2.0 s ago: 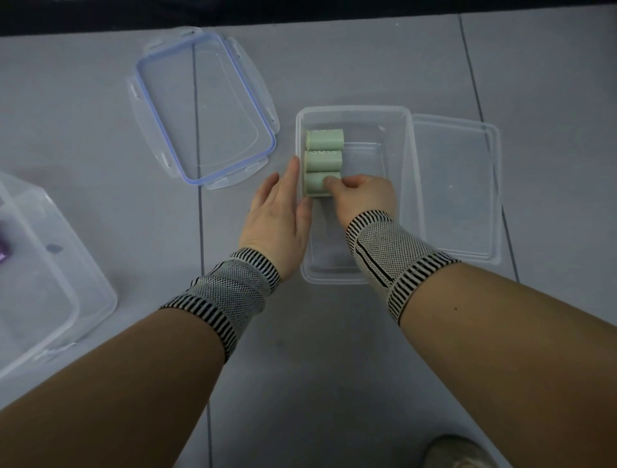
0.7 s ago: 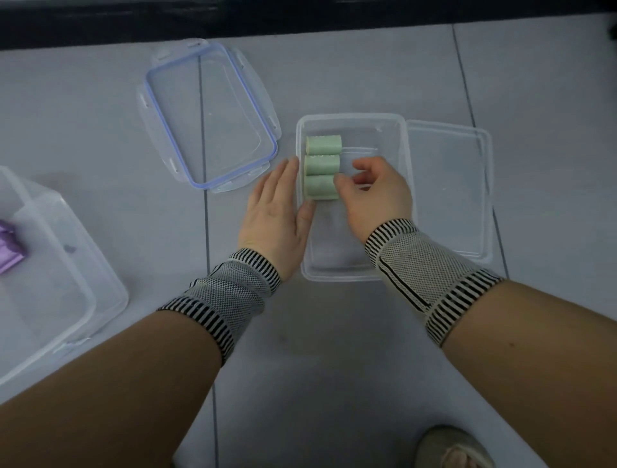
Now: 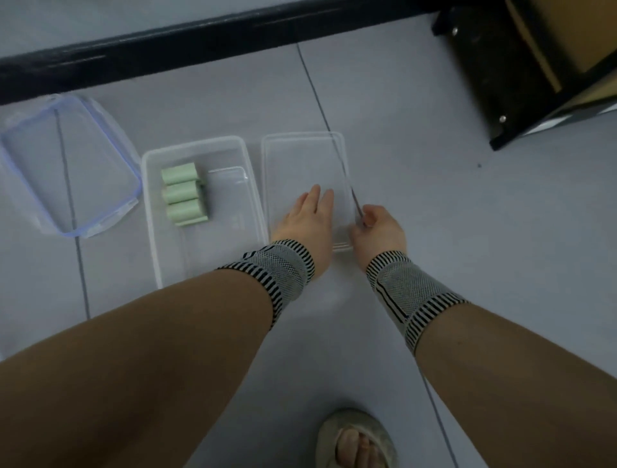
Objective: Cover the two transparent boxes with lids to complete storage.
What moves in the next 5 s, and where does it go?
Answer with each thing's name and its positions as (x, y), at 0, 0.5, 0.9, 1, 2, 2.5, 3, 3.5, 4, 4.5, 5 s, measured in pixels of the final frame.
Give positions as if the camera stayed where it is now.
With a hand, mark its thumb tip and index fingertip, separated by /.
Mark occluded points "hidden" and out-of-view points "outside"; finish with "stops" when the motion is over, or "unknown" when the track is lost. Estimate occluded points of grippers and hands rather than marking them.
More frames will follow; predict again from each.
plain transparent lid: (307, 191) (307, 181) (290, 101) (253, 100) (193, 216) (202, 217) (203, 217) (200, 220) (218, 217) (214, 216) (205, 217)
left hand: (315, 231)/(326, 181) (346, 232)/(337, 184) (249, 162)/(243, 90) (199, 151)/(177, 71) (163, 303)/(133, 249) (165, 297)/(141, 244) (165, 290)/(144, 248) (145, 239)/(109, 185) (189, 198)/(159, 159) (179, 197)/(152, 158) (195, 255)/(164, 211)
right hand: (353, 224)/(361, 209) (358, 208)/(358, 186) (295, 114)/(277, 103) (269, 108)/(269, 95) (203, 261)/(238, 191) (216, 263)/(254, 199) (217, 266)/(251, 203) (214, 216)/(247, 163) (209, 194)/(229, 148) (208, 186)/(227, 142) (208, 256)/(232, 209)

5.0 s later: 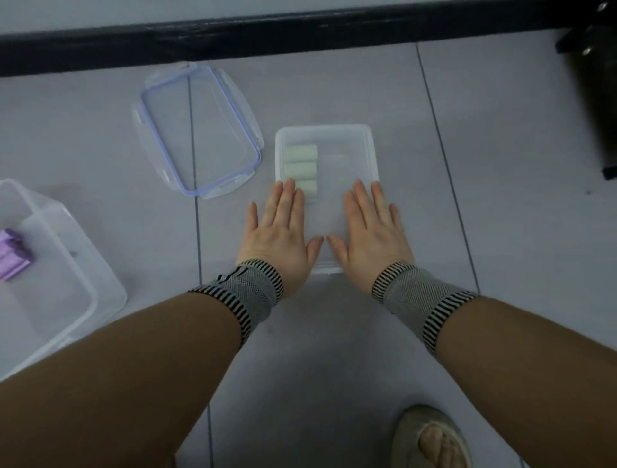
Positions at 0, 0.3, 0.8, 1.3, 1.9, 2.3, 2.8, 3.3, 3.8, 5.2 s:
plain transparent lid: (327, 197) (327, 197) (321, 173) (303, 96) (296, 78) (302, 74) stops
transparent plastic box: (327, 200) (327, 200) (320, 178) (303, 105) (297, 87) (304, 86) stops
blue-rimmed clip lid: (199, 129) (199, 129) (199, 129) (199, 129) (199, 129) (199, 129) (206, 129) (169, 149) outside (82, 268)
left hand: (317, 231)/(294, 185) (323, 230)/(295, 182) (314, 234)/(288, 176) (297, 148)/(275, 98) (289, 126)/(268, 78) (263, 149)/(247, 106) (219, 179)/(219, 175) (57, 165)/(56, 170) unknown
right hand: (333, 234)/(350, 194) (329, 234)/(349, 194) (343, 235)/(353, 185) (327, 146)/(332, 107) (319, 125)/(323, 87) (294, 152)/(289, 128) (255, 187)/(247, 171) (168, 149)/(169, 147) unknown

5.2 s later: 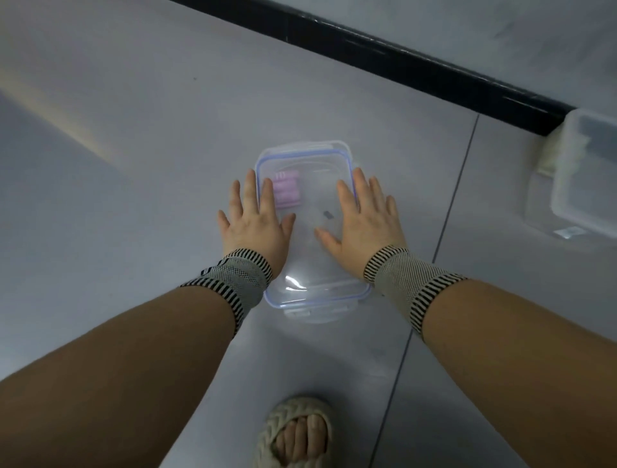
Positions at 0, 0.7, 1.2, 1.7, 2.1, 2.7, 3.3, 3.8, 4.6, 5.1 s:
blue-rimmed clip lid: (311, 227) (312, 210) (317, 219) (379, 235) (382, 238) (382, 240) (380, 239) (380, 240) (379, 245) (384, 241)
transparent box with purple rolls: (311, 234) (312, 215) (317, 223) (381, 239) (385, 243) (389, 245) stops
left hand: (290, 212)/(266, 178) (292, 222)/(269, 187) (299, 232)/(273, 196) (357, 247)/(337, 208) (343, 255)/(334, 215) (345, 258)/(340, 216) (388, 265)/(374, 216) (358, 240)/(330, 209) (373, 225)/(344, 179) (384, 236)/(357, 188)
right hand: (320, 226)/(342, 178) (328, 214)/(350, 176) (333, 225)/(356, 188) (395, 245)/(420, 209) (399, 248)/(425, 212) (399, 250)/(425, 215) (413, 241)/(430, 214) (382, 256)/(411, 213) (366, 184)/(372, 153) (385, 234)/(394, 190)

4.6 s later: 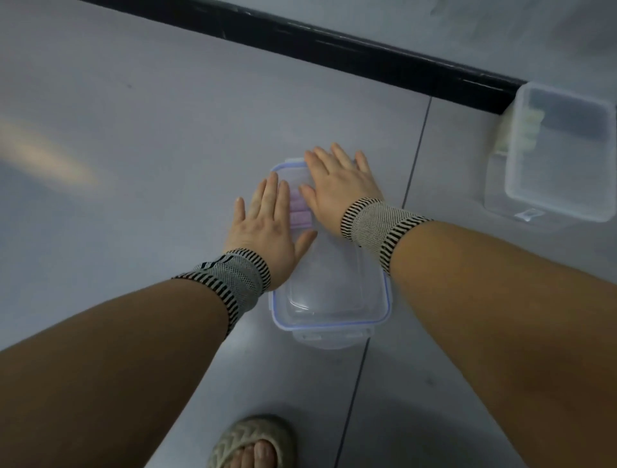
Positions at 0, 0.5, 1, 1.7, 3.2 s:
blue-rimmed clip lid: (327, 246) (325, 244) (325, 248) (336, 240) (473, 126)
transparent box with purple rolls: (327, 249) (327, 249) (326, 254) (336, 247) (471, 135)
left hand: (312, 226)/(279, 180) (319, 238)/(290, 189) (334, 332)/(316, 258) (333, 318)/(322, 251) (433, 179)/(454, 133)
right hand: (304, 183)/(310, 149) (323, 236)/(332, 187) (338, 342)/(351, 249) (351, 317)/(358, 255) (510, 223)/(539, 178)

